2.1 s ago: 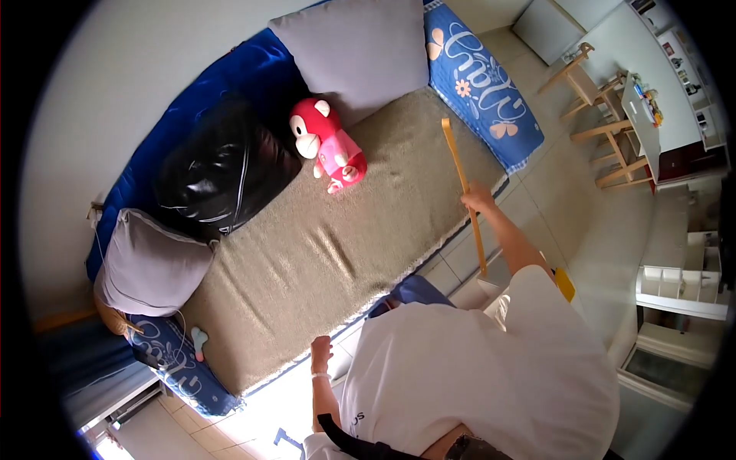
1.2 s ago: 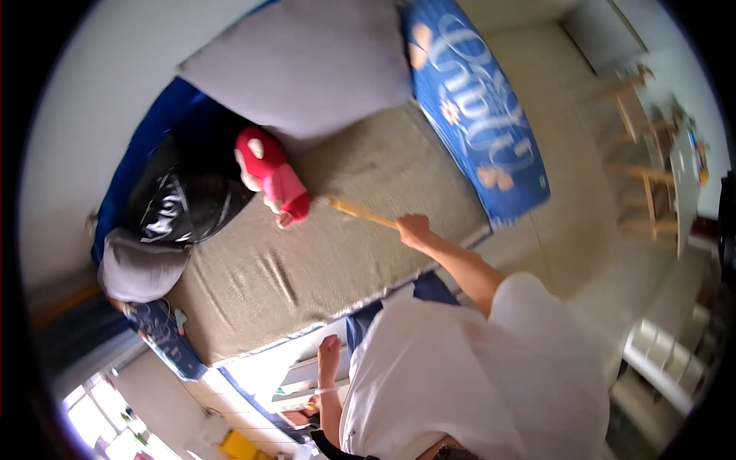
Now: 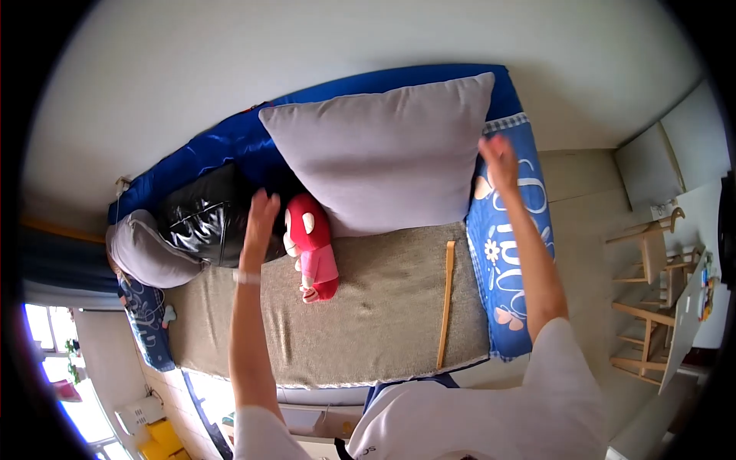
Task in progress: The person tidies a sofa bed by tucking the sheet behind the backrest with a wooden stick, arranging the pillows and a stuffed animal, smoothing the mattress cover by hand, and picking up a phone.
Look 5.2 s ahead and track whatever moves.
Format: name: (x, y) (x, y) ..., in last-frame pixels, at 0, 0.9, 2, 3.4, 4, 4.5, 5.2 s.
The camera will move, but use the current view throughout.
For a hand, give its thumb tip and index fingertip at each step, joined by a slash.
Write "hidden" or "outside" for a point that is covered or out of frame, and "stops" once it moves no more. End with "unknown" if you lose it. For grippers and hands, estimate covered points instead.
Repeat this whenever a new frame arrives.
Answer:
large gray pillow: (385, 155) (408, 285) (400, 295) (390, 176) (389, 152) (392, 160) (380, 167)
left hand: (279, 207)/(271, 201) (239, 304)/(249, 281) (253, 299)/(263, 288) (267, 148)/(268, 145) (337, 158)/(292, 143) (342, 156)/(303, 135) (308, 157)/(305, 158)
right hand: (478, 146)/(488, 146) (528, 257)/(541, 241) (512, 256)/(508, 250) (518, 131)/(521, 124) (453, 155)/(482, 134) (435, 153)/(459, 131) (439, 152)/(460, 136)

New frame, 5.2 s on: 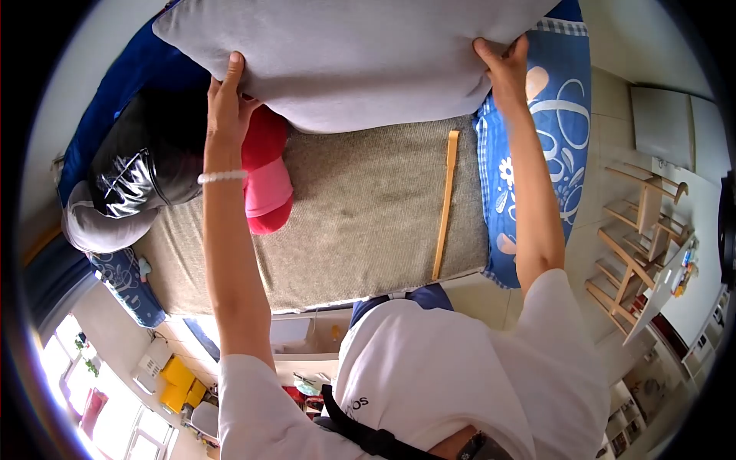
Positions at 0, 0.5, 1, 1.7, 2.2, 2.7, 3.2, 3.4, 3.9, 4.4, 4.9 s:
wooden stick: (447, 205) (447, 205) (459, 208) (483, 201) (483, 189) stops
large gray pillow: (368, 52) (407, 28) stops
red monkey plush: (265, 168) (265, 168) (265, 168) (265, 168) (265, 168) (257, 171) (300, 265) (316, 257) (312, 261) stops
beige mattress cover: (328, 219) (328, 219) (328, 219) (328, 219) (328, 219) (328, 219) (328, 219) (328, 219) (328, 219) (328, 219) (240, 239)
left hand: (238, 56)/(238, 54) (281, 170)/(247, 153) (352, 318)/(341, 303) (345, 341)/(336, 331) (330, 381)/(330, 378) (257, 351)/(255, 345) (266, 343)/(267, 337) (268, 339)/(268, 334) (240, 320)/(250, 317) (225, 330)/(237, 322) (222, 319)/(234, 307)
right hand: (480, 44)/(510, 26) (457, 177)/(466, 173) (451, 235)/(457, 233) (462, 234)/(465, 214) (316, 224)/(328, 201) (245, 187)/(259, 162) (321, 274)/(319, 261) (333, 259)/(335, 250) (357, 302)/(350, 304) (310, 296)/(301, 291) (312, 288)/(304, 284)

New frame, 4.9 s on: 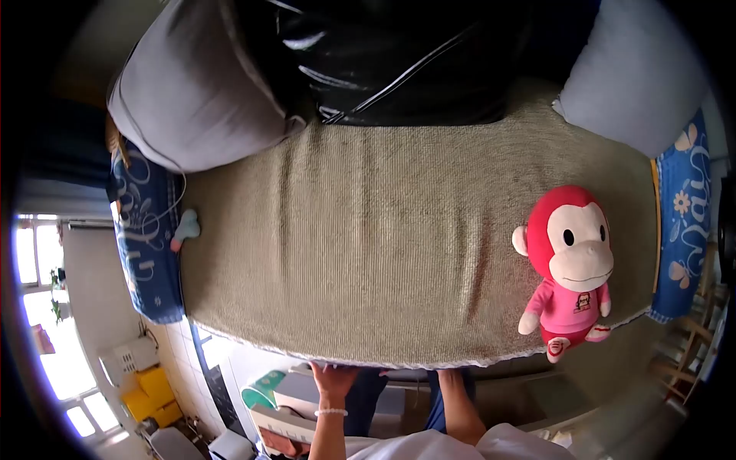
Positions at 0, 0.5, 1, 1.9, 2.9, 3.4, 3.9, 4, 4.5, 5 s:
black leather cushion: (391, 58) (391, 58) (391, 58) (391, 58) (391, 58) (391, 58) (391, 58) (391, 58) (402, 47) (421, 30)
left hand: (309, 361)/(338, 347) (301, 347)/(333, 340) (320, 355)/(335, 352) (299, 358)/(298, 358) (255, 364)/(270, 366) (310, 435)/(314, 424) (234, 140)/(240, 134) (208, 21)/(228, 33) outside outside
right hand: (474, 340)/(460, 333) (461, 337)/(447, 332) (454, 343)/(440, 343) (464, 364)/(466, 363) (517, 390)/(512, 388) (658, 139)/(637, 145) outside outside outside outside

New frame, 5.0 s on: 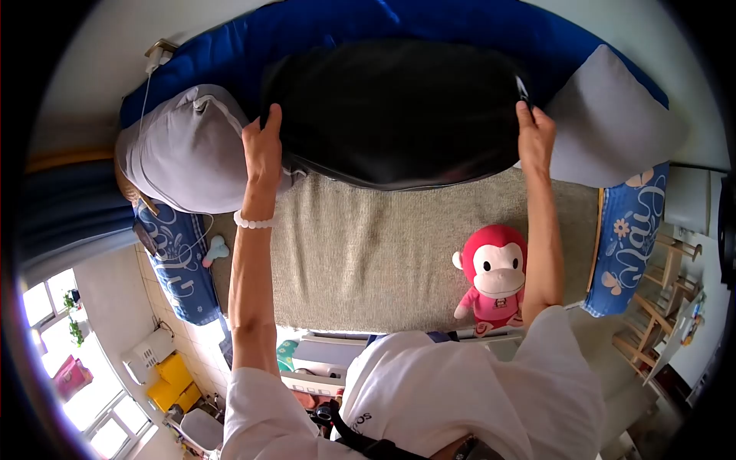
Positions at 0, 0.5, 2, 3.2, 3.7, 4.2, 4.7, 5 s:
red monkey plush: (496, 278) (496, 278) (489, 279) outside outside outside outside outside
left hand: (276, 107)/(286, 124) (308, 93)/(312, 102) (392, 306)/(389, 294) (328, 334)/(332, 332) (330, 327)/(333, 325) (333, 323)/(336, 320) (333, 334)/(336, 331) (331, 333)/(333, 331)
right hand: (520, 102)/(520, 124) (515, 89)/(521, 105) (501, 274)/(509, 267) outside outside outside outside outside

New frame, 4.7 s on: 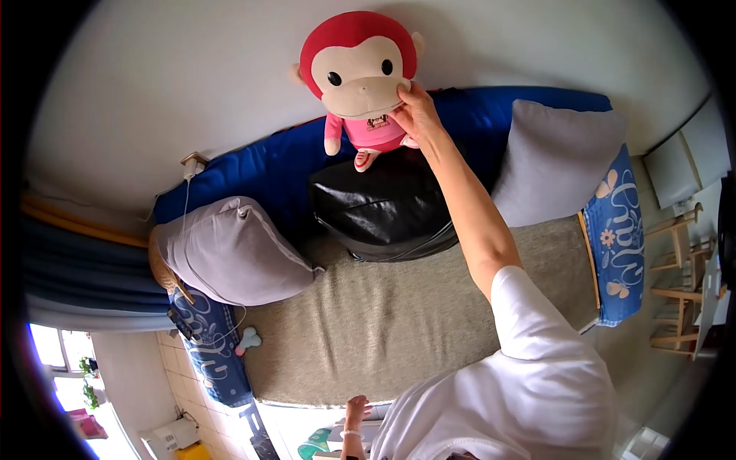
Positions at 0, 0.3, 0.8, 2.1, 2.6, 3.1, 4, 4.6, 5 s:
red monkey plush: (362, 92) (358, 86) (367, 110) stops
beige mattress cover: (403, 316) (403, 316) (403, 316) (403, 316) (468, 306) (502, 296) (517, 294) (511, 309) (483, 315)
left hand: (364, 398)/(366, 396) (362, 398)/(364, 397) (364, 387)/(366, 387) (419, 411)/(416, 407) (429, 412)/(426, 409) (505, 377)/(500, 374) (511, 377)/(510, 374) (507, 390)/(503, 389) (500, 402)/(494, 400)
right hand: (397, 84)/(395, 75) (393, 78)/(391, 69) (428, 129)/(419, 129) (498, 333)/(507, 321) (507, 297)/(513, 283) (545, 285)/(556, 271) (586, 284)/(597, 275) (586, 314)/(597, 312) (573, 328)/(584, 318)

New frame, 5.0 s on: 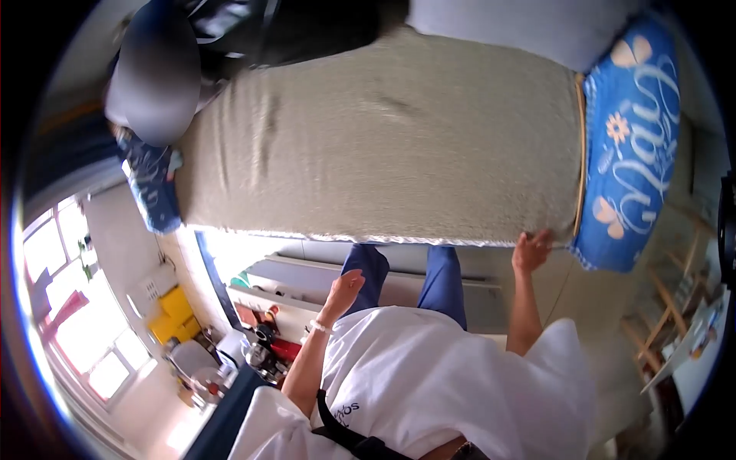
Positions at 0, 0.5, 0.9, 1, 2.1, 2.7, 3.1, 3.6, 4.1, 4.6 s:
beige mattress cover: (374, 144) (302, 158) (261, 166) (257, 166) (222, 173) (209, 172) (172, 175) (159, 171) stops
small blue and pink plush toy: (175, 162) (175, 162) (175, 162) (175, 162) (175, 162) (175, 162) (175, 162) (171, 163) (158, 133) (151, 132)
left hand: (360, 279)/(359, 273) (298, 277)/(301, 271) (257, 288)/(260, 284) (257, 286)/(260, 283) (245, 281)/(250, 279) (179, 259)/(173, 256) (147, 204)/(132, 199) stops
right hand: (524, 231)/(546, 227) (350, 202)/(346, 179) (296, 171)/(288, 150) (288, 173)/(282, 152) (229, 146)/(226, 131) (207, 148)/(207, 134) (185, 214)/(179, 204) (164, 173)/(166, 163) (164, 148)/(163, 145) (159, 155)/(160, 146)

